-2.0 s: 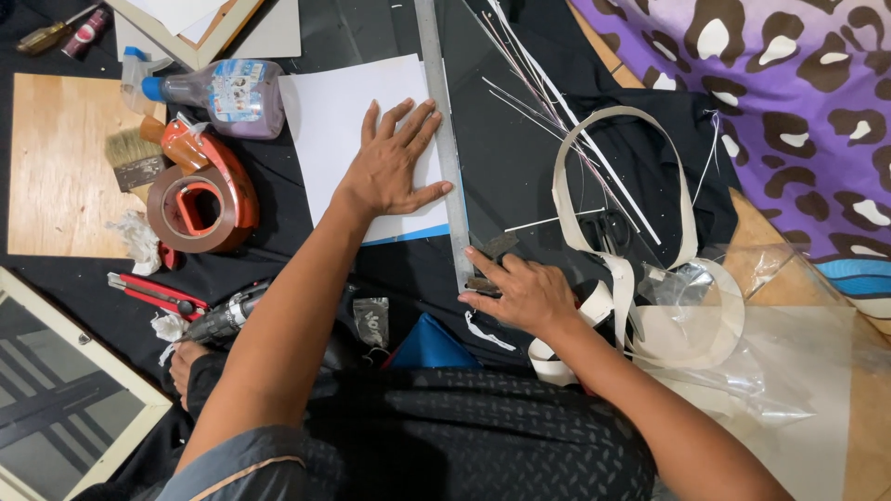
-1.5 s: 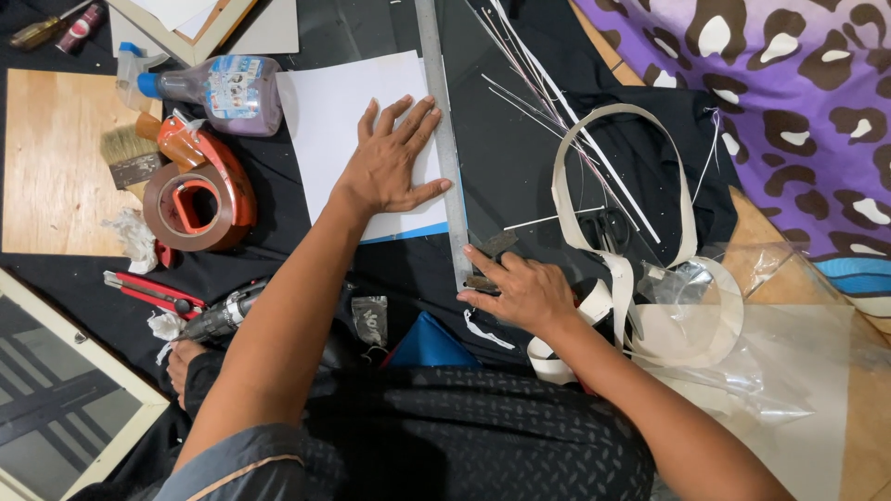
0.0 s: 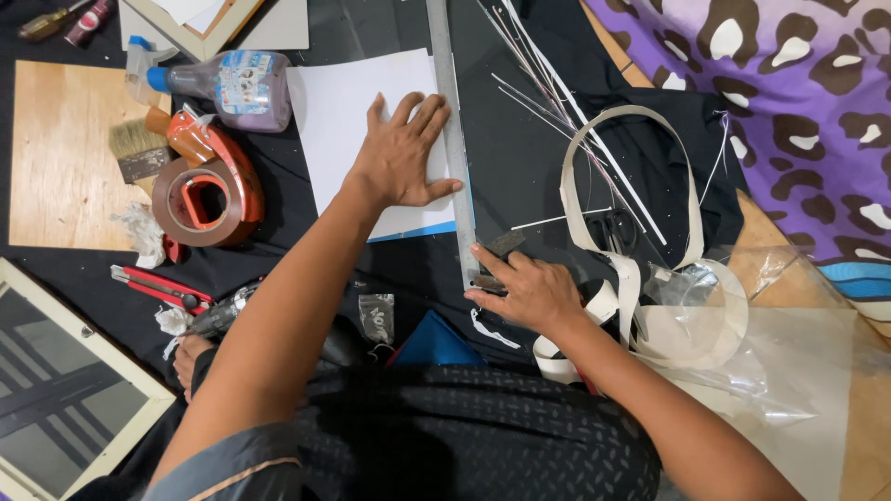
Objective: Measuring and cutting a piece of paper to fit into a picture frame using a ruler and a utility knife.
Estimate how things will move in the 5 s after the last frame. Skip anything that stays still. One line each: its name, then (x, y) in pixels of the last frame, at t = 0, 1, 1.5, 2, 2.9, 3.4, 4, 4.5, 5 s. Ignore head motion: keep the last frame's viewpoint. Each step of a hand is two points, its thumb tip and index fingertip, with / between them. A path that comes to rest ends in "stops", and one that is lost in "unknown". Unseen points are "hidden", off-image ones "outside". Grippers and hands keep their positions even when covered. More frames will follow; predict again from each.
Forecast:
metal ruler: (454, 139) (453, 152) (456, 152) (456, 155) (458, 161) (458, 162) (453, 158) (452, 159) (455, 165)
red utility knife: hidden (506, 191) (485, 94) (455, 83) (463, 160) (466, 162) (483, 165) (463, 160) (466, 161)
left hand: (460, 179)/(443, 106) (455, 199)/(442, 84) (459, 199)/(442, 86) (457, 199)/(445, 92) (455, 204)/(440, 88) (453, 205)/(440, 87) (445, 171)/(434, 109) (443, 170)/(422, 120) (446, 169)/(425, 117)
right hand: (469, 292)/(480, 244) (500, 172)/(500, 162) (479, 103)/(481, 79) (457, 108)/(465, 70) (468, 191)/(474, 150) (469, 191)/(475, 150) (479, 186)/(489, 141) (466, 185)/(471, 144) (468, 182)/(473, 144)

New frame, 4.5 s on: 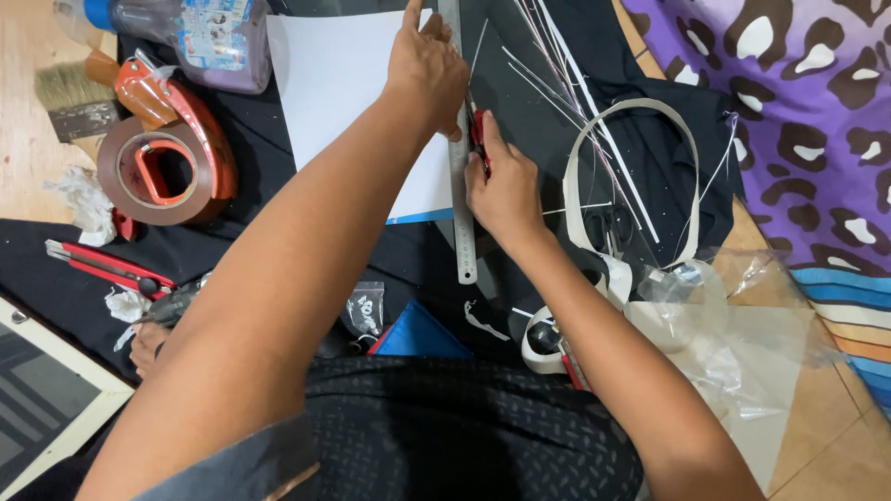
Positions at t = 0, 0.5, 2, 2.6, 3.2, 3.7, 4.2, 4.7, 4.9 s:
metal ruler: (458, 128) (461, 135) (465, 160) (466, 175) (467, 178) (463, 127) (454, 71) (526, 110) (554, 115)
red utility knife: (477, 134) (481, 135) (476, 182) (478, 184) (481, 246) (526, 110) (468, 176) (562, 180) (576, 198)
white sheet of photo paper: (355, 109) (358, 111) (356, 114) (360, 115) (362, 123) (369, 106) (373, 109) (401, 105) (404, 132)
left hand: (447, 139)/(430, 80) (450, 138)/(434, 77) (457, 133)/(457, 100) (446, 168)/(446, 117) (447, 162)/(450, 118) (473, 127)/(461, 55) (369, 220)/(299, 198) (349, 191)/(333, 184) (346, 198)/(333, 189)
right hand: (478, 161)/(488, 116) (481, 159)/(491, 117) (477, 213)/(486, 165) (480, 217)/(491, 171) (480, 277)/(484, 232) (486, 131)/(528, 116) (456, 211)/(480, 193) (534, 209)/(547, 200) (547, 211)/(564, 210)

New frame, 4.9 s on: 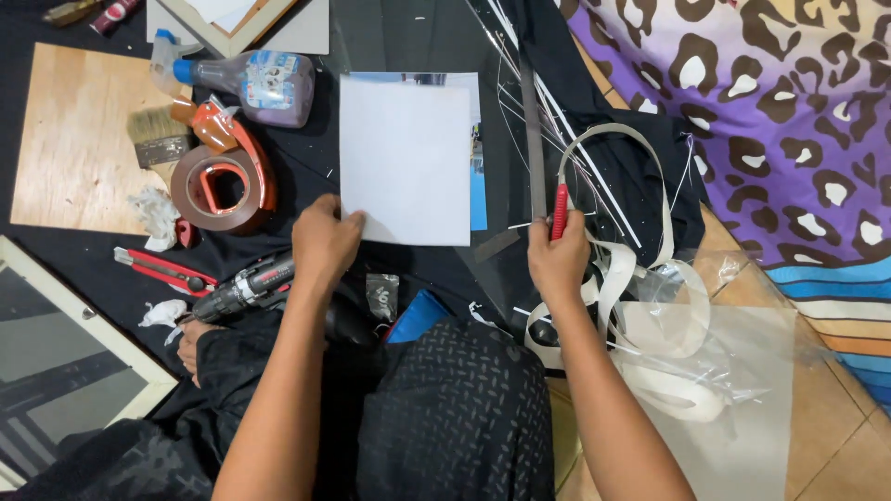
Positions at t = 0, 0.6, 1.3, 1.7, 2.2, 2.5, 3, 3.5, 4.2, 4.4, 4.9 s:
metal ruler: (533, 139) (490, 142) (524, 145) (484, 137) (452, 135) (447, 161) (445, 168) (449, 164) stops
red utility knife: (560, 209) (507, 209) (544, 247) (505, 233) (472, 226) (479, 213) (476, 211) (467, 226) (460, 230) stops
white sheet of photo paper: (406, 161) (414, 155) (403, 156) (377, 139) (360, 130) (355, 130) stops
left hand: (357, 219)/(346, 213) (374, 212)/(347, 208) (333, 115)/(316, 52) (409, 221)/(408, 178) (391, 211)/(395, 170) (429, 172)/(428, 122) (451, 170)/(442, 113) (455, 169)/(442, 109) stops
right hand: (535, 221)/(550, 220) (489, 224)/(502, 226) (529, 255)/(545, 228) (491, 242)/(509, 215) (459, 236)/(479, 211) (464, 225)/(487, 214) (452, 222)/(492, 215) (465, 229)/(473, 212) (455, 234)/(467, 209) stops

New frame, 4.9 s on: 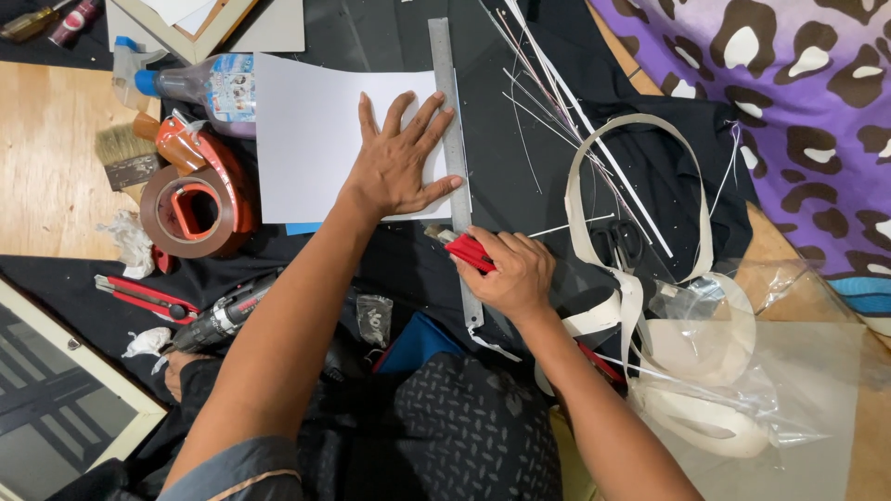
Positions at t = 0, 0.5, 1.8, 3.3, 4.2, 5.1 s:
metal ruler: (455, 171) (455, 171) (459, 178) (454, 175) (449, 152) hidden
red utility knife: (468, 250) (467, 249) (507, 181) (472, 226) (522, 187) (522, 187)
white sheet of photo paper: (349, 142) (350, 142) (351, 144) (341, 144) (369, 125) (377, 318)
left hand: (462, 178)/(446, 111) (463, 179)/(447, 110) (463, 199)/(448, 99) (454, 203)/(439, 85) (346, 166)/(263, 146) outside
right hand: (461, 254)/(474, 226) (463, 254)/(474, 226) (496, 205)/(519, 176) (477, 252)/(480, 208) (458, 255)/(469, 225) (504, 315)/(502, 334)

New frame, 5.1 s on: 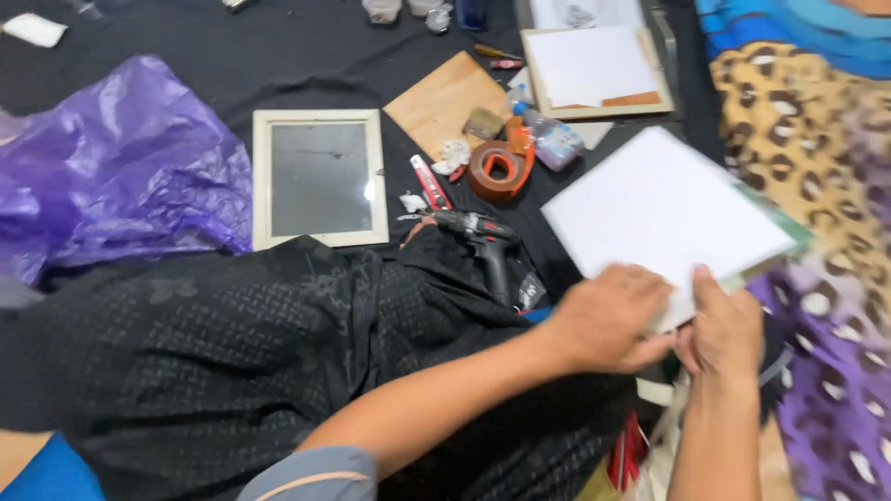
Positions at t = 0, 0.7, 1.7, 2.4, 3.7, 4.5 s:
white sheet of photo paper: (661, 223) (456, 168) (321, 159) (306, 168) (341, 194) (323, 198)
green family photo with white back: (782, 237) (617, 53) (570, 163) (570, 163) (570, 163) (607, 144)
left hand: (669, 339)/(670, 292) (358, 128)/(302, 49) (312, 162)/(310, 167) (231, 182)/(238, 188) (288, 198)/(280, 199) (332, 268)/(315, 214)
right hand: (710, 272)/(688, 292) (590, 129)/(583, 140) (624, 155)/(662, 150) (368, 160)/(374, 143) (392, 203)/(399, 193) (624, 185)/(634, 184)

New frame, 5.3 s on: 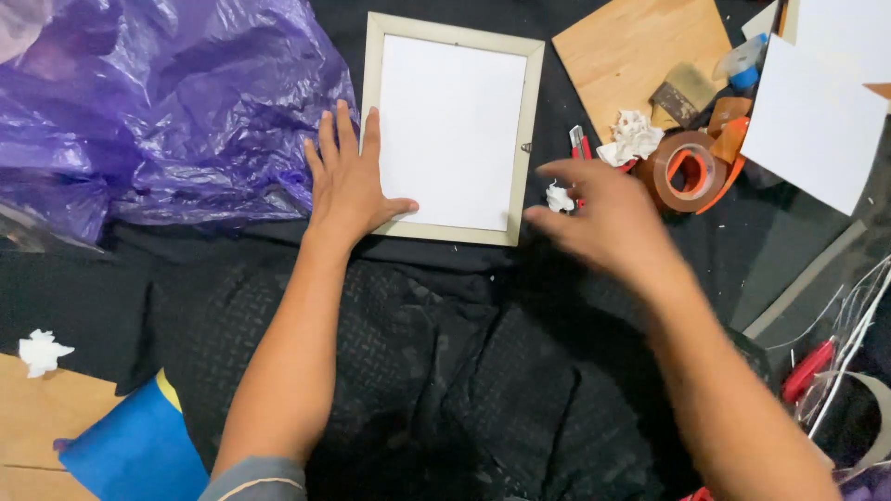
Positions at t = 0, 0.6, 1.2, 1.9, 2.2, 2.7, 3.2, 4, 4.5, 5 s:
white sheet of photo paper: (445, 134) (461, 115) (455, 103) (457, 101) (458, 95) (457, 106) (463, 102) (466, 105) (441, 104) (430, 86)
cream picture frame: (445, 131) (463, 106) (458, 92) (461, 91) (461, 83) (462, 95) (468, 92) (469, 95) (435, 100) (433, 94)
left hand: (414, 208)/(371, 114) (412, 184)/(371, 103) (373, 104)/(384, 126) (396, 116)/(378, 132) (395, 156)/(379, 116) (409, 181)/(369, 101) (434, 172)/(361, 103) (387, 105)/(394, 141) (364, 105)/(387, 144) (375, 108)/(398, 143)
right hand: (538, 219)/(544, 177) (496, 207)/(528, 145) (504, 174)/(539, 152) (516, 178)/(537, 149) (513, 178)/(539, 146) (501, 200)/(539, 147) (488, 188)/(540, 145) (483, 203)/(536, 156) (406, 213)/(419, 154) (417, 188)/(412, 180)

